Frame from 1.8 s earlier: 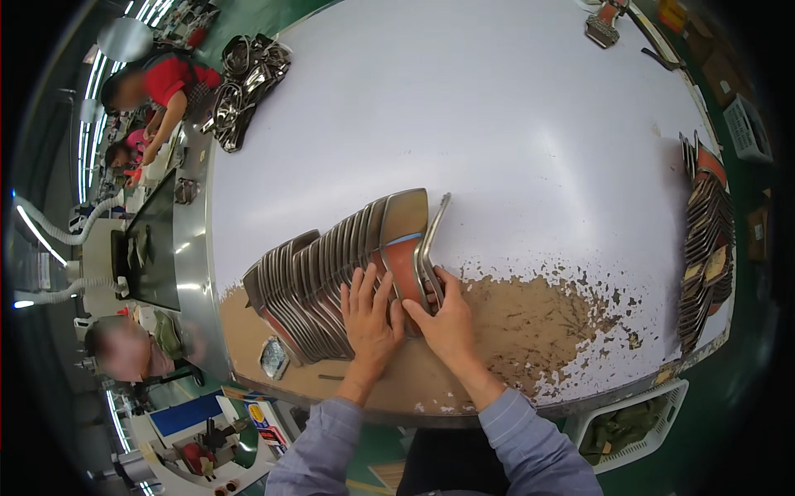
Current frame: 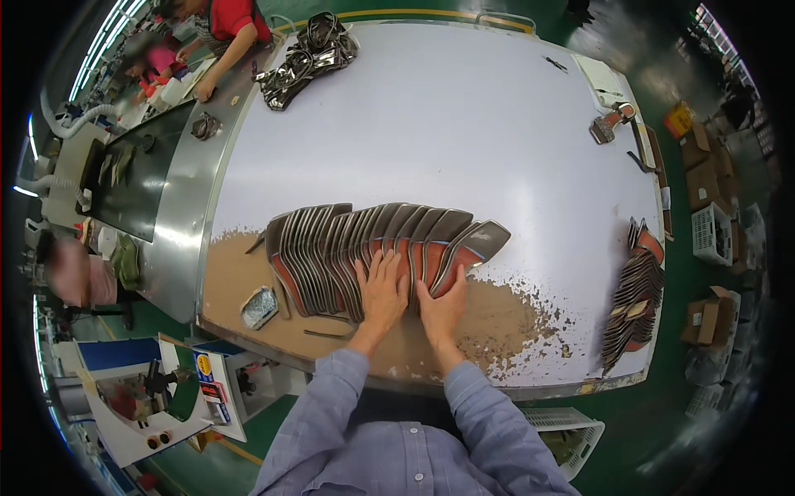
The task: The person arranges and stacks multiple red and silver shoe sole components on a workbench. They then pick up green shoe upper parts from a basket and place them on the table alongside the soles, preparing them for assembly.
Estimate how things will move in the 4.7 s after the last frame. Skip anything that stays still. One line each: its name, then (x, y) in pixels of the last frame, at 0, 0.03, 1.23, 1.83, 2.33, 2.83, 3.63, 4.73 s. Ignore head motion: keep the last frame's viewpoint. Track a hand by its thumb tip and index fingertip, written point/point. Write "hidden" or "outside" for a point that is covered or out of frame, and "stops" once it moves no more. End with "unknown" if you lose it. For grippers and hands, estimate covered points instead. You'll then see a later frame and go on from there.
stack of red and silver soles: (373, 252) (370, 253) (389, 253) (391, 254) (405, 258) (411, 257) (401, 253) (400, 252)
left hand: (403, 278)/(397, 253) (402, 279)/(396, 254) (379, 293)/(371, 269) (376, 291)/(371, 269) (374, 291)/(365, 268) (365, 291)/(361, 271) (363, 291)/(349, 270) (362, 291)/(350, 269)
right hand: (428, 282)/(468, 267) (421, 283)/(463, 266) (399, 279)/(394, 262) (402, 279)/(401, 262) (409, 271)/(412, 254) (372, 287)/(364, 264) (399, 270)/(403, 251) (394, 270)/(418, 245)

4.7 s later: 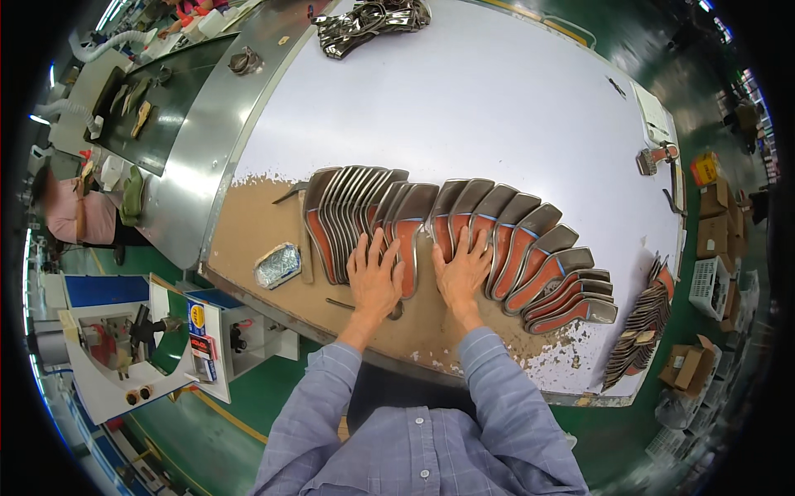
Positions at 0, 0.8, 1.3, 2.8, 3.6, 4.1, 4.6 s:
left hand: (400, 266)/(394, 241) (384, 261)/(378, 237) (386, 262)/(379, 237) (368, 255)/(371, 233) (381, 258)/(368, 233) (366, 253)/(360, 230) (364, 251)/(358, 231)
right hand: (436, 249)/(464, 229) (401, 261)/(399, 239) (428, 261)/(429, 238) (387, 238)/(384, 220) (415, 247)/(416, 228) (381, 233)/(376, 215) (397, 240)/(391, 215)

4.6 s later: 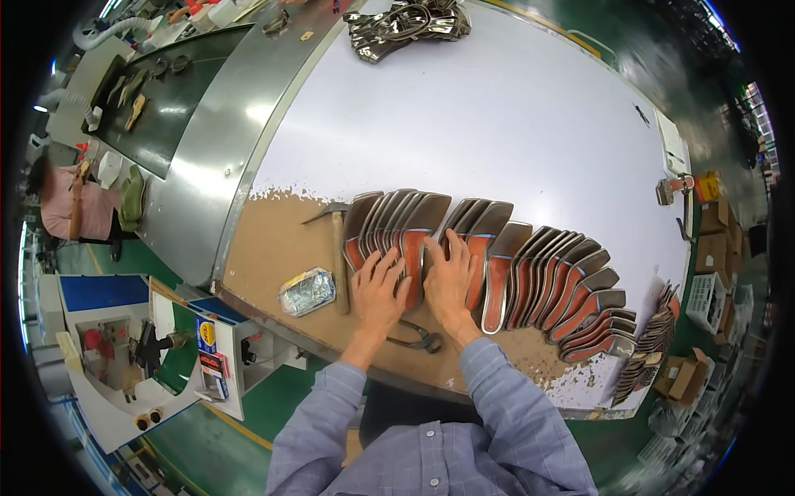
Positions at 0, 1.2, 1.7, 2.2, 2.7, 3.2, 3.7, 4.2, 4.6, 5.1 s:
left hand: (405, 280)/(400, 260) (407, 278)/(391, 256) (407, 273)/(388, 250) (390, 273)/(381, 251) (388, 271)/(379, 249) (384, 276)/(368, 251) (370, 279)/(363, 257) (366, 278)/(350, 258) (360, 279)/(344, 258) (383, 272)/(358, 250)
right hand: (438, 268)/(433, 243) (428, 264)/(423, 247) (446, 264)/(448, 245) (408, 265)/(411, 241) (424, 256)/(431, 234) (408, 262)/(411, 242) (384, 262)/(393, 237) (369, 274)/(369, 252) (394, 264)/(384, 242) (397, 273)/(398, 242)

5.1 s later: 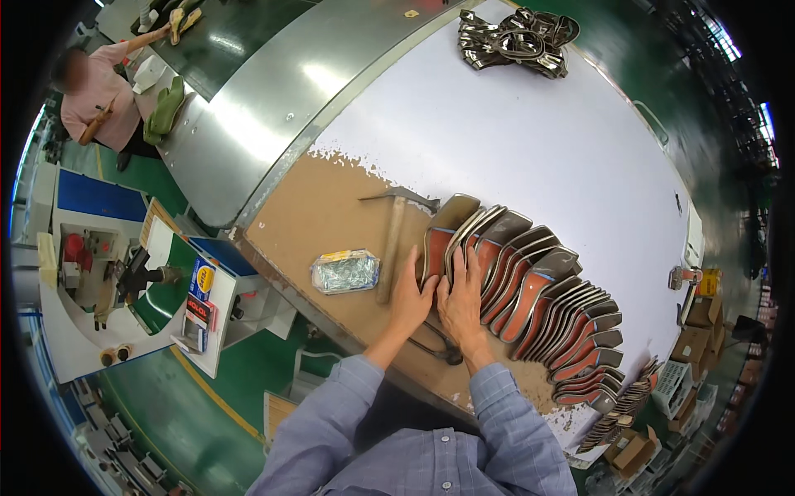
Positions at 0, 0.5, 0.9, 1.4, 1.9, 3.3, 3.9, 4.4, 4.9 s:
stack of red and silver soles: (528, 291) (529, 293) (533, 293) (516, 296) (528, 297) (384, 180) (289, 165) stops
wooden-handled hammer: (393, 242) (393, 242) (394, 228) (357, 340) (468, 383) stops
left hand: (430, 275)/(411, 246) (435, 274)/(428, 256) (401, 253)/(389, 223) (362, 366)/(350, 333) (423, 306)/(404, 279) (306, 153)/(291, 148) (219, 157)/(198, 168) (546, 439)/(546, 435) (575, 446)/(552, 459)
right hand: (444, 281)/(456, 251) (445, 276)/(474, 249) (446, 266)/(475, 238) (558, 401)/(565, 393) (574, 374)/(585, 386) (439, 209)/(481, 186) (445, 245)/(460, 227) (637, 439)/(635, 433) (646, 365)/(645, 362)

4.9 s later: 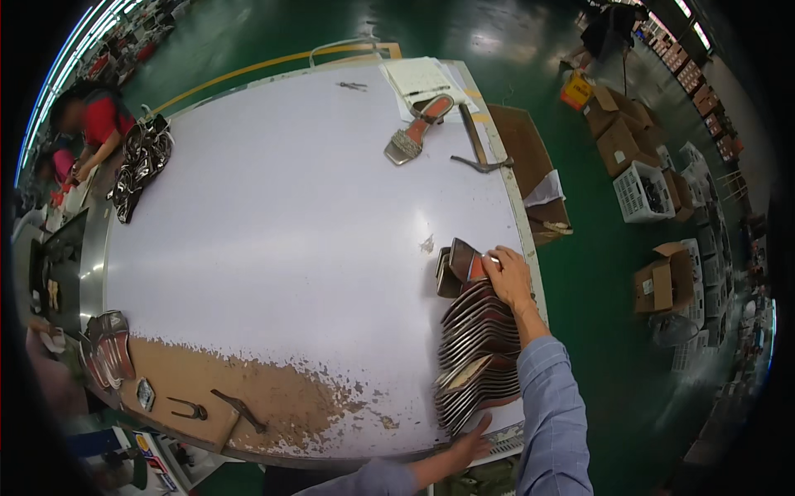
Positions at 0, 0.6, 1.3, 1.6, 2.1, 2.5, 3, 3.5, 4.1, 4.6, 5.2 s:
stack of red and silver soles: (478, 341) (386, 327) (172, 330) (137, 339) stops
left hand: (486, 416)/(489, 436) (350, 337)/(331, 324) (163, 341)/(156, 324) (157, 355)/(147, 343) (151, 355)/(143, 350) (152, 355)/(144, 351) (152, 354)/(142, 350) (153, 357)/(141, 354) (155, 354)/(140, 351) (145, 352)/(136, 345) (155, 354)/(140, 345)
right hand: (485, 260)/(491, 253) (458, 287)/(478, 290) (209, 324)/(232, 308) (151, 345)/(143, 324) (150, 338)/(141, 321) (150, 337)/(141, 320) (157, 325)/(151, 306) stops

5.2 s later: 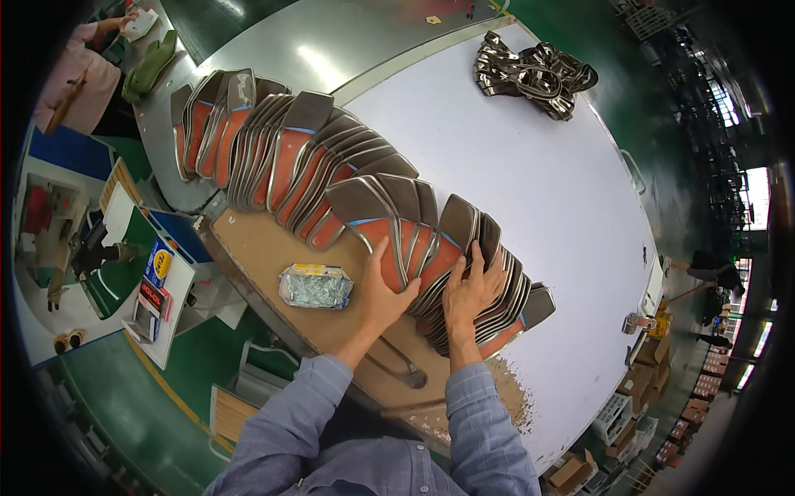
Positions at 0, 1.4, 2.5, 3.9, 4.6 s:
stack of red and silver soles: (442, 264) (446, 265) (453, 265) (458, 274) (466, 279)
left hand: (417, 282)/(385, 237) (410, 290)/(381, 239) (435, 291)/(430, 256) (472, 310)/(464, 276) (478, 318)/(486, 298)
right hand: (463, 260)/(477, 244) (459, 262)/(469, 255) (487, 277)/(508, 264) (495, 296)/(500, 291) (541, 271)/(547, 268)

